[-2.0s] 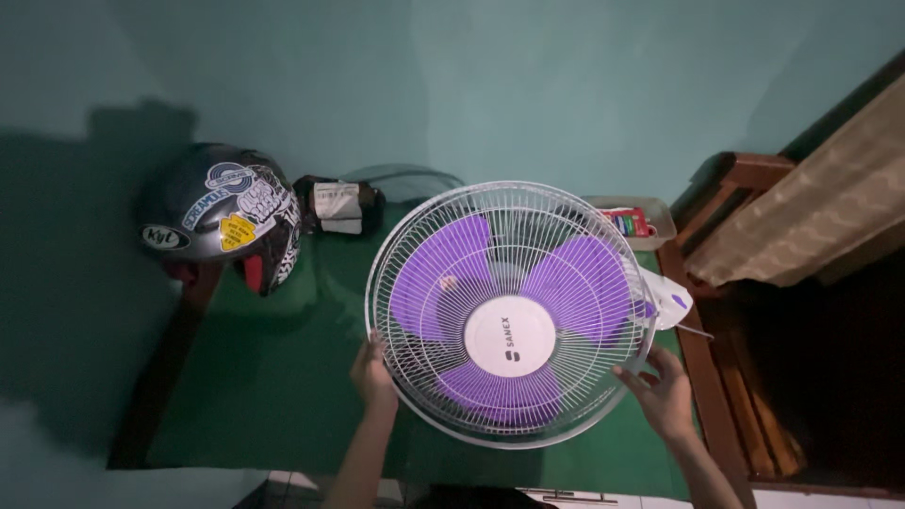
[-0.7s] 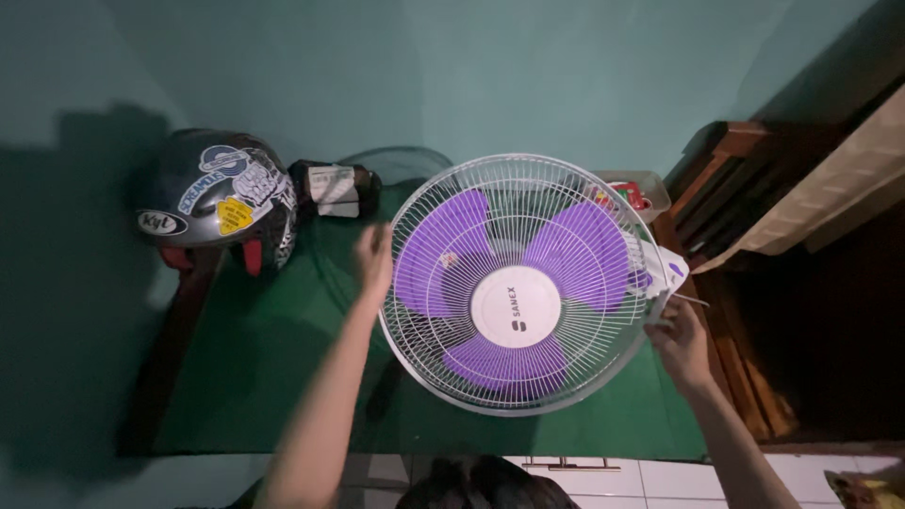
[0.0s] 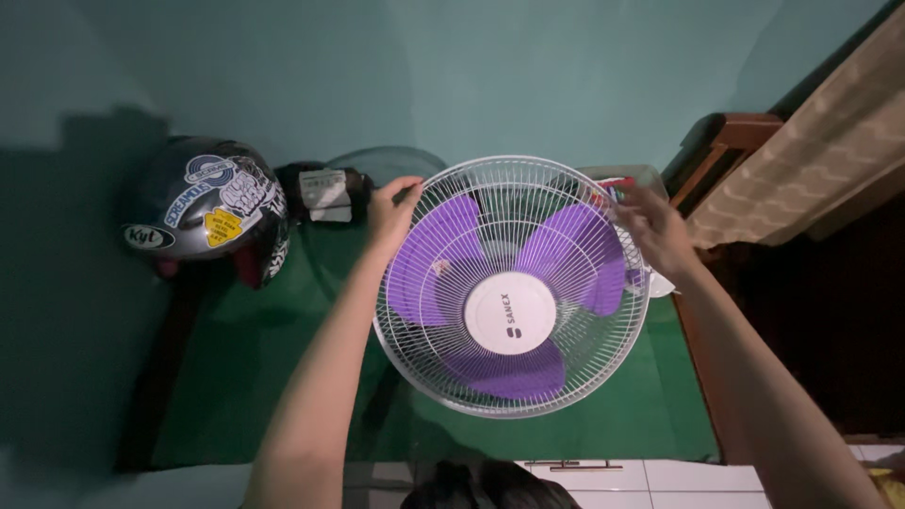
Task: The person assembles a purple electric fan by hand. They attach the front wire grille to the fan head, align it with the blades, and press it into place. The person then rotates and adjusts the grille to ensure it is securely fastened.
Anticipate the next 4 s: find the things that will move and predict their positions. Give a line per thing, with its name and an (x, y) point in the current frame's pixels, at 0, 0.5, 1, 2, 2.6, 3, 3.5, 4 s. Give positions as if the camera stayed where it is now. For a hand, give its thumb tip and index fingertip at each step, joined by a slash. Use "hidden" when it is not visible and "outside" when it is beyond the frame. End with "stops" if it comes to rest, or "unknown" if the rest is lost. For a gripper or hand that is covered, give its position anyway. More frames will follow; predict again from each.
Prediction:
white front wire grille with SANEX cap: (511, 308) (505, 317) (509, 329) (518, 335) (519, 342) (507, 336) (503, 336) (501, 342)
white plastic grille rim ring: (511, 287) (509, 295) (514, 302) (518, 305) (517, 312) stops
left hand: (419, 188)/(420, 182) (422, 189)/(418, 183) (418, 190)/(414, 185) (423, 205)/(417, 196) (460, 249)/(436, 229) (451, 228)/(430, 219) (447, 224)/(430, 218) (439, 232)/(425, 200)
right hand: (625, 212)/(622, 192) (581, 182)/(575, 176) (590, 191)/(586, 189) (597, 197)/(593, 187) (597, 202)/(592, 194) (599, 205)/(594, 197) (601, 208)/(597, 204) (620, 231)/(614, 222)

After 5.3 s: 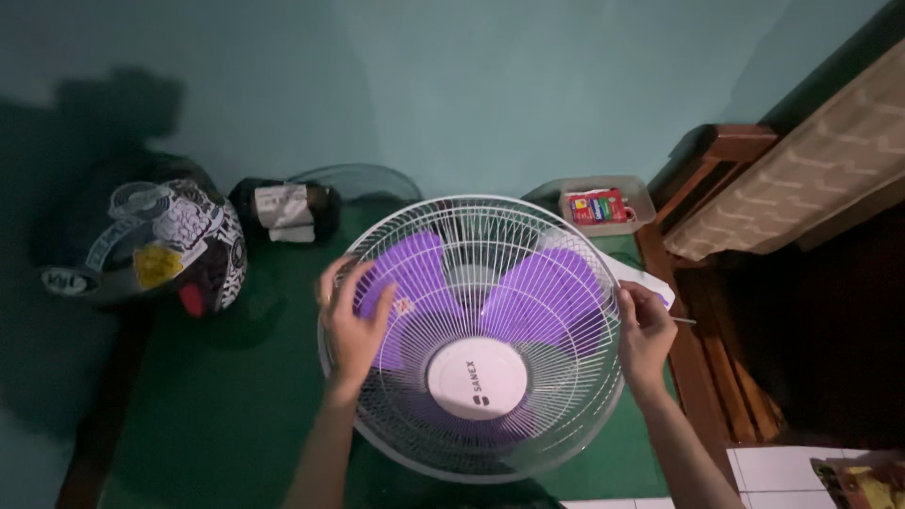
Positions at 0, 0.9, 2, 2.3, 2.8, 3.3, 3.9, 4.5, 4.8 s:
white front wire grille with SANEX cap: (477, 373) (468, 377) (473, 381) (473, 383) (476, 388) (484, 387) (482, 385) (485, 370) (483, 350)
white plastic grille rim ring: (472, 339) (472, 345) (478, 349) (475, 354) (473, 353) (485, 352) (489, 355) (487, 343) (484, 332)
left hand: (396, 285)/(369, 264) (411, 317)/(374, 272) (422, 314)/(389, 269) (426, 302)/(384, 247) (364, 353)/(318, 348) (339, 353)/(357, 345) (334, 350)/(357, 355) (382, 371)/(358, 353) (377, 352)/(347, 343)
right hand: (622, 293)/(622, 287) (597, 308)/(603, 303) (616, 299)/(614, 280) (615, 299)/(613, 280) (609, 311)/(608, 299) (602, 284)/(623, 260) (584, 291)/(606, 260) (573, 259)/(594, 231) (577, 242)/(585, 232)

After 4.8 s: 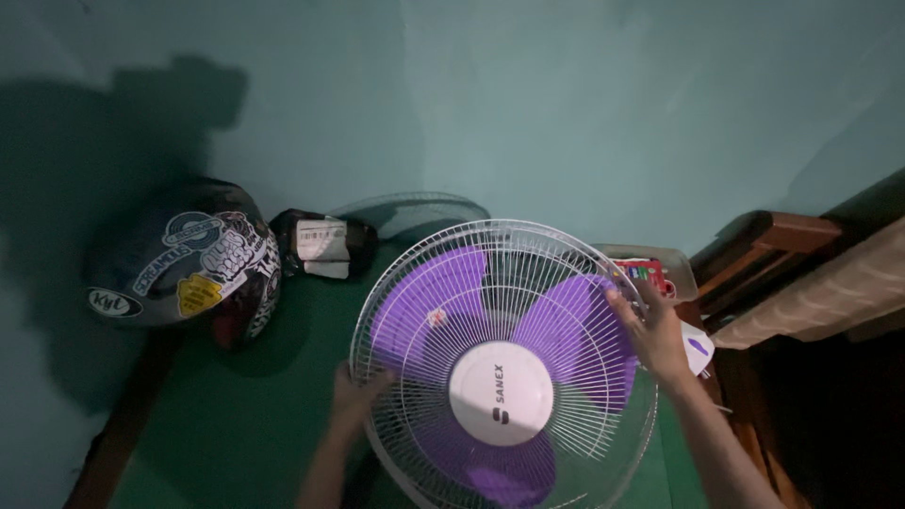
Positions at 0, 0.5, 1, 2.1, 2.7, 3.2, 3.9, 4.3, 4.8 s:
white front wire grille with SANEX cap: (501, 390) (506, 405) (493, 375) (469, 347) (467, 350) (467, 351) (462, 348) (459, 352) (462, 367)
left hand: (392, 375)/(361, 361) (393, 372)/(366, 374) (382, 359)/(375, 379) (357, 344)/(352, 343) (345, 362)/(355, 363) (345, 364)/(353, 364) (343, 364)/(348, 368) (346, 364)/(358, 363) (344, 404)/(362, 409)
right hand: (611, 298)/(618, 288) (623, 316)/(626, 313) (604, 287)/(607, 301) (596, 255)/(594, 242) (596, 258)/(593, 247) (593, 256)/(590, 243) (589, 256)/(586, 243) (587, 255)/(582, 242) (586, 262)/(579, 246)

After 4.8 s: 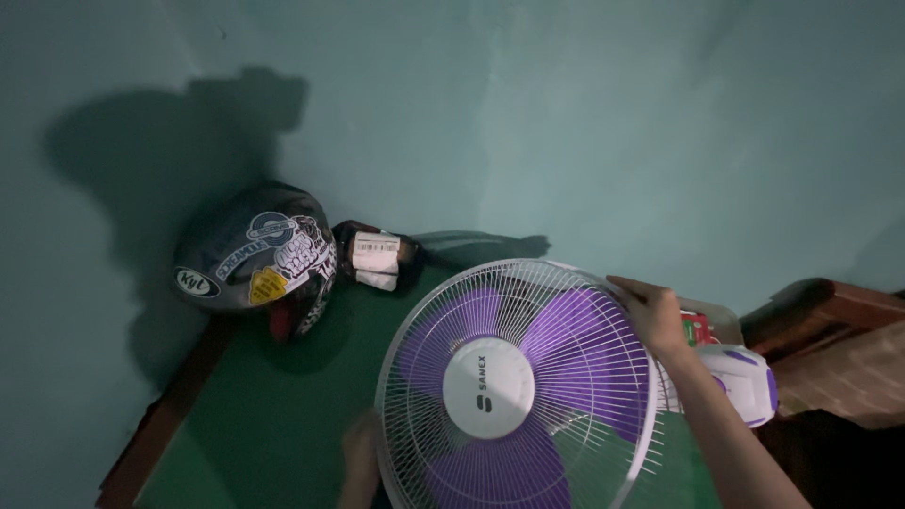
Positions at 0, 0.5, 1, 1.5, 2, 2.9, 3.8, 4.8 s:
white front wire grille with SANEX cap: (489, 387) (485, 385) (488, 381) (488, 387) (485, 384) (493, 375) (495, 350) (504, 345)
left hand: (373, 411)/(389, 419) (384, 441)/(405, 439) (381, 440)/(402, 438) (375, 443)/(396, 441) (373, 445)/(399, 443) (397, 478)/(401, 456) (408, 454)/(423, 447) (431, 466)/(444, 446)
right hand: (621, 294)/(614, 278) (622, 298)/(612, 287) (631, 302)/(619, 292) (658, 356)/(659, 354) (659, 364)/(650, 359) (677, 403)/(659, 389) (652, 442)/(658, 376) (643, 474)/(660, 400)

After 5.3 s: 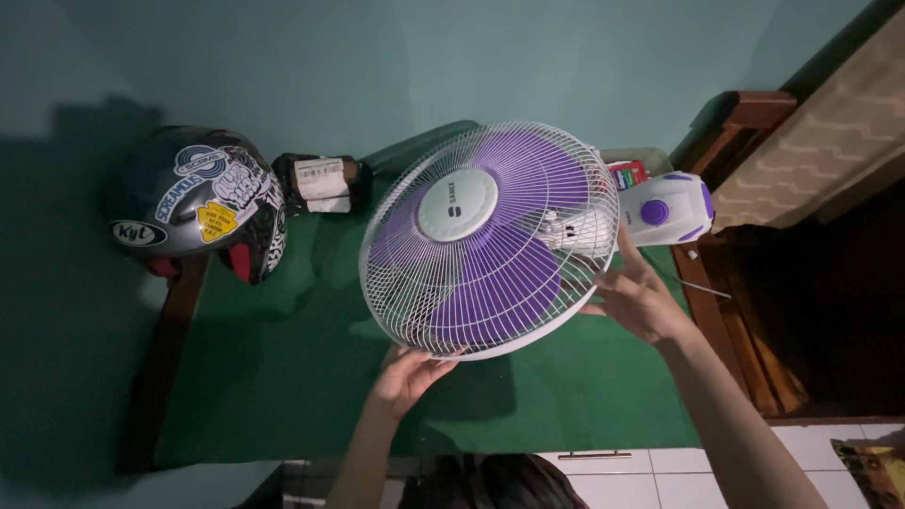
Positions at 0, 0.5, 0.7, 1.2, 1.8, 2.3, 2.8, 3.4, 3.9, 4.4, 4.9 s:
white front wire grille with SANEX cap: (460, 208) (456, 205) (454, 193) (448, 185) (445, 181) (446, 184) (453, 188) (451, 185) (455, 181) (459, 178) (462, 178)
white electric fan with purple blades: (503, 239) (502, 238) (501, 234) (499, 232) (500, 225) (499, 223) (500, 225) (499, 222) (504, 216) stops
white plastic grille rim ring: (489, 240) (488, 240) (476, 230) (485, 228) (486, 225) (486, 223) (483, 225) (486, 218) (487, 221) (493, 217) (497, 217)
left hand: (428, 349)/(435, 325) (435, 348)/(439, 328) (439, 351)/(440, 326) (397, 318)/(415, 312) (361, 250)/(373, 250) (362, 251)/(371, 251) (370, 257)/(377, 264) (359, 264)/(347, 266) (366, 277)/(369, 281) (365, 273)/(368, 272) (367, 265)/(376, 265)
right hand: (600, 280)/(612, 211) (573, 291)/(606, 204) (576, 284)/(608, 209) (576, 266)/(608, 206) (590, 245)/(615, 212) (580, 193)/(589, 176) (575, 184)/(591, 168) (595, 164)/(617, 138) (592, 160)/(613, 137) (613, 138)/(609, 145) (618, 130)/(613, 138)

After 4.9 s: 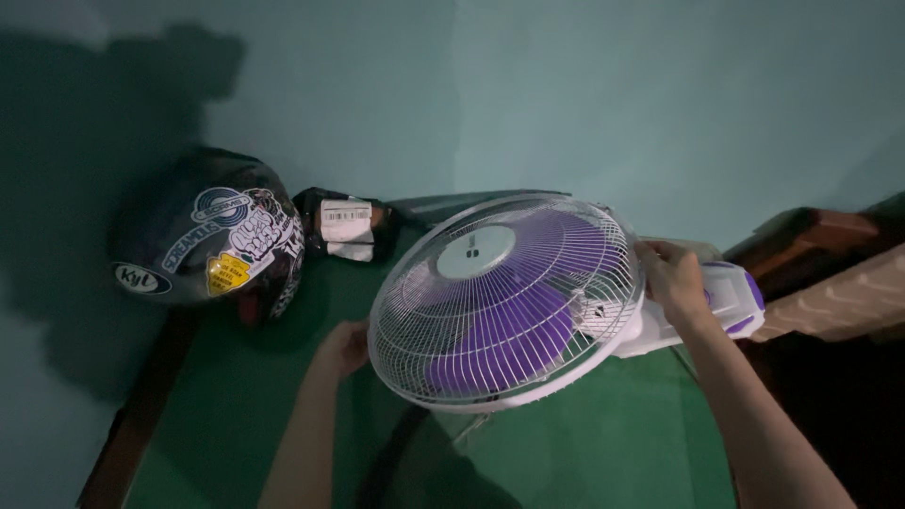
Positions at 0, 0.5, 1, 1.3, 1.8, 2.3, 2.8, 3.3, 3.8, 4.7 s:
white front wire grille with SANEX cap: (478, 257) (480, 260) (478, 273) (486, 276) (491, 283) (495, 302) (492, 334) (485, 341) (490, 333) (477, 344)
white electric fan with purple blades: (520, 303) (523, 308) (522, 322) (528, 325) (526, 322) (524, 331) (520, 339) (511, 349) (509, 346) (503, 352)
white plastic grille rim ring: (506, 303) (508, 310) (508, 326) (516, 328) (520, 326) (522, 336) (519, 344) (510, 352) (507, 349) (502, 358)
left hand: (367, 322)/(375, 324) (372, 311)/(383, 311) (380, 300)/(387, 304) (397, 291)/(405, 293) (392, 292)/(397, 293) (386, 288)/(390, 294) (376, 302)/(383, 299) (371, 294)/(380, 288) (380, 260)/(388, 263) (385, 268)/(384, 283)
right hand: (640, 245)/(634, 249) (638, 236)/(631, 243) (625, 235)/(615, 242) (623, 232)/(616, 239) (623, 239)/(620, 239) (640, 247)/(633, 243) (653, 264)/(645, 248) (649, 272)/(642, 259) (614, 273)/(639, 262) (617, 273)/(628, 249)

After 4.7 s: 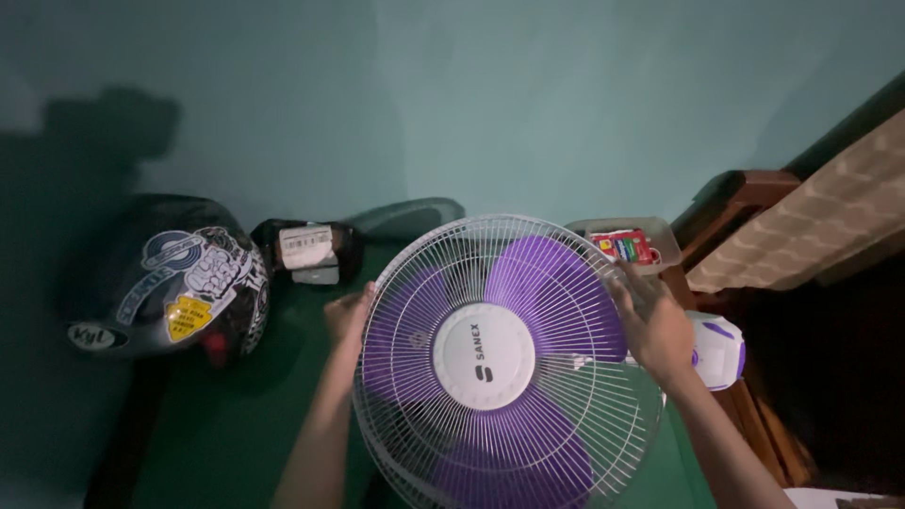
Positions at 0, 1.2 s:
right hand: (616, 286)/(622, 259) (631, 283)/(628, 277)

